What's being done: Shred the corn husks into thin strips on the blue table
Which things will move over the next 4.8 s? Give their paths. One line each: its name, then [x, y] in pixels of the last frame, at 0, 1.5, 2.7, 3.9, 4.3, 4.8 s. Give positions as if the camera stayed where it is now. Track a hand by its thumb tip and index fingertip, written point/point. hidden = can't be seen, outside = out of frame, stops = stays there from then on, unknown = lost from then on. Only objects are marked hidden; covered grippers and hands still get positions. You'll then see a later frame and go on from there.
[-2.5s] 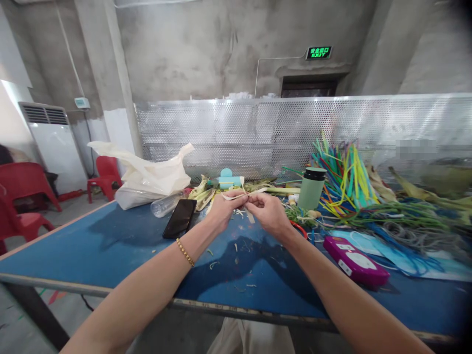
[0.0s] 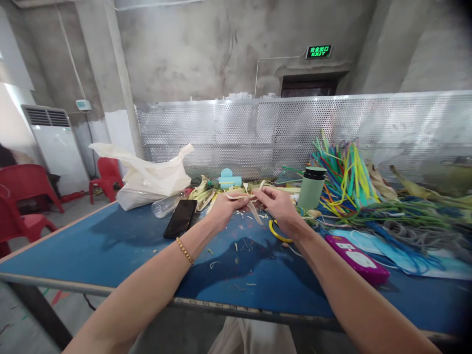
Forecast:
pale corn husk strip: [249, 199] [251, 207] [248, 210] [263, 238] [263, 224] [227, 187]
left hand: [253, 200]/[253, 201] [257, 207]/[252, 213] [260, 217]/[253, 222] [272, 242]/[267, 243] [266, 223]/[263, 226] [225, 183]/[225, 185]
right hand: [252, 191]/[253, 197] [260, 189]/[258, 192] [251, 204]/[252, 210] unknown

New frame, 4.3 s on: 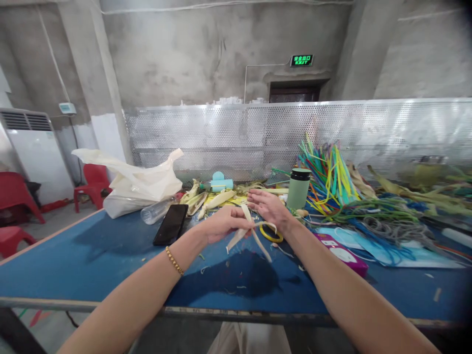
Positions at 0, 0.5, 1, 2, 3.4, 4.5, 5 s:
pale corn husk strip: [251, 225] [217, 189] [220, 192] [221, 192] [220, 192] [236, 207] [236, 208]
left hand: [254, 223]/[251, 227] [215, 186]/[215, 188] [219, 188]/[220, 190] [220, 188]/[221, 190] [221, 189]/[221, 191] [242, 208]/[239, 213] [242, 209]/[239, 212]
right hand: [250, 197]/[249, 193] [252, 213]/[243, 196] [247, 201]/[245, 195] [253, 214]/[242, 195] [254, 191]/[254, 190] [239, 202]/[242, 207] [239, 202]/[241, 206]

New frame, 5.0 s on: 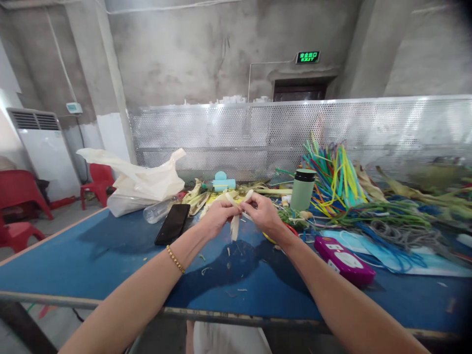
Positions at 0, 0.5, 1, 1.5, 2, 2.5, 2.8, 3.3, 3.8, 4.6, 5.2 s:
pale corn husk strip: [239, 209] [240, 209] [239, 211] [239, 212] [239, 212] [239, 211] [241, 213] [239, 210] [239, 210] [238, 213] [244, 219]
left hand: [245, 211]/[242, 214] [246, 209]/[243, 217] [244, 211]/[243, 218] [242, 214]/[244, 217] [243, 216]/[242, 217] [243, 214]/[244, 217] [246, 212]/[245, 217] [245, 210]/[243, 210] [245, 209]/[242, 211] [243, 213]/[241, 216] [250, 220]/[247, 222]
right hand: [242, 204]/[244, 208] [242, 204]/[245, 208] [242, 204]/[245, 210] [241, 207]/[244, 213] [242, 207]/[245, 212] [242, 206]/[246, 211] [244, 202]/[248, 209] [240, 210]/[244, 214] [242, 210]/[244, 212] [252, 195]/[253, 201] [241, 210]/[245, 216]

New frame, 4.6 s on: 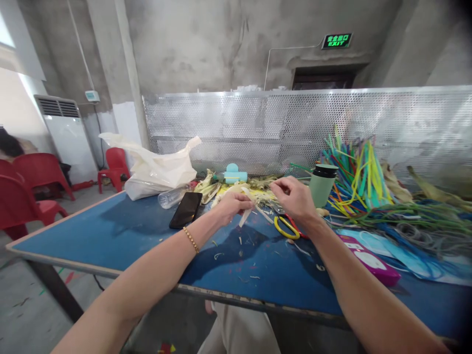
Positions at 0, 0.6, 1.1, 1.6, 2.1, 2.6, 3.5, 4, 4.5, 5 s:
pale corn husk strip: [251, 205] [258, 211] [257, 213] [249, 198] [251, 196] [247, 192] [250, 190] [256, 196] stops
left hand: [257, 206]/[255, 208] [265, 213]/[261, 214] [266, 220]/[261, 218] [253, 195]/[250, 194] [256, 196]/[254, 194] [255, 195]/[251, 196] [255, 192]/[250, 193] [261, 198]/[259, 195] [259, 198]/[256, 202] [262, 197]/[259, 200]
right hand: [268, 188]/[268, 193] [255, 202]/[259, 208] [253, 205]/[259, 211] [263, 187]/[264, 197] [252, 199]/[256, 209] [250, 198]/[258, 210] [251, 197]/[255, 208] [256, 190]/[259, 195] stops

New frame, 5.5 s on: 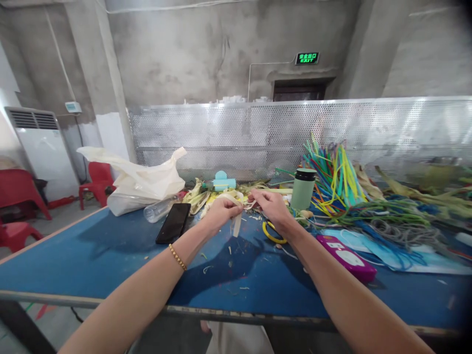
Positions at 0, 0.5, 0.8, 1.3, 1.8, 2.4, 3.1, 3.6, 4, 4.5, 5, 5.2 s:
left hand: [246, 209]/[241, 215] [248, 208]/[240, 215] [248, 210]/[239, 217] [247, 213]/[242, 218] [250, 212]/[240, 218] [247, 214]/[245, 215] [249, 218]/[244, 218] [251, 219]/[244, 219] [242, 207]/[238, 211] [245, 208]/[240, 213] stops
right hand: [250, 190]/[248, 202] [244, 203]/[244, 206] [245, 205]/[246, 209] [244, 205]/[246, 210] [244, 203]/[247, 207] [242, 203]/[242, 206] [240, 207]/[242, 211] [241, 207]/[240, 211] [247, 192]/[250, 204] [241, 201]/[249, 208] stops

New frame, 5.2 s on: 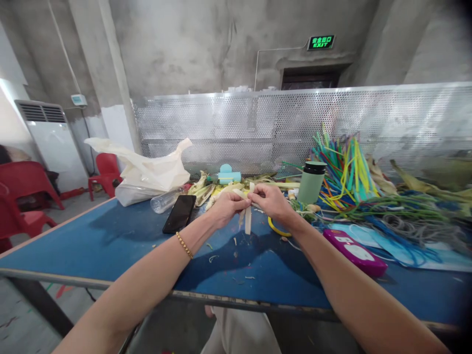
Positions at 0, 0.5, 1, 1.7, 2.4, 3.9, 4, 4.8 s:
pale corn husk strip: [249, 203] [243, 196] [242, 192] [245, 193] [248, 195] [247, 194] [246, 194] [248, 201]
left hand: [254, 203]/[249, 208] [248, 196]/[246, 195] [248, 196]/[243, 195] [249, 192]/[246, 192] [252, 196]/[251, 195] [250, 193]/[248, 194] [250, 194]/[247, 194] [253, 202]/[250, 203]
right hand: [249, 195]/[257, 201] [246, 196]/[252, 206] [244, 196]/[252, 206] [244, 191]/[248, 202] [251, 188]/[250, 192] [250, 190]/[250, 193] [250, 190]/[251, 193] [251, 191]/[255, 196]

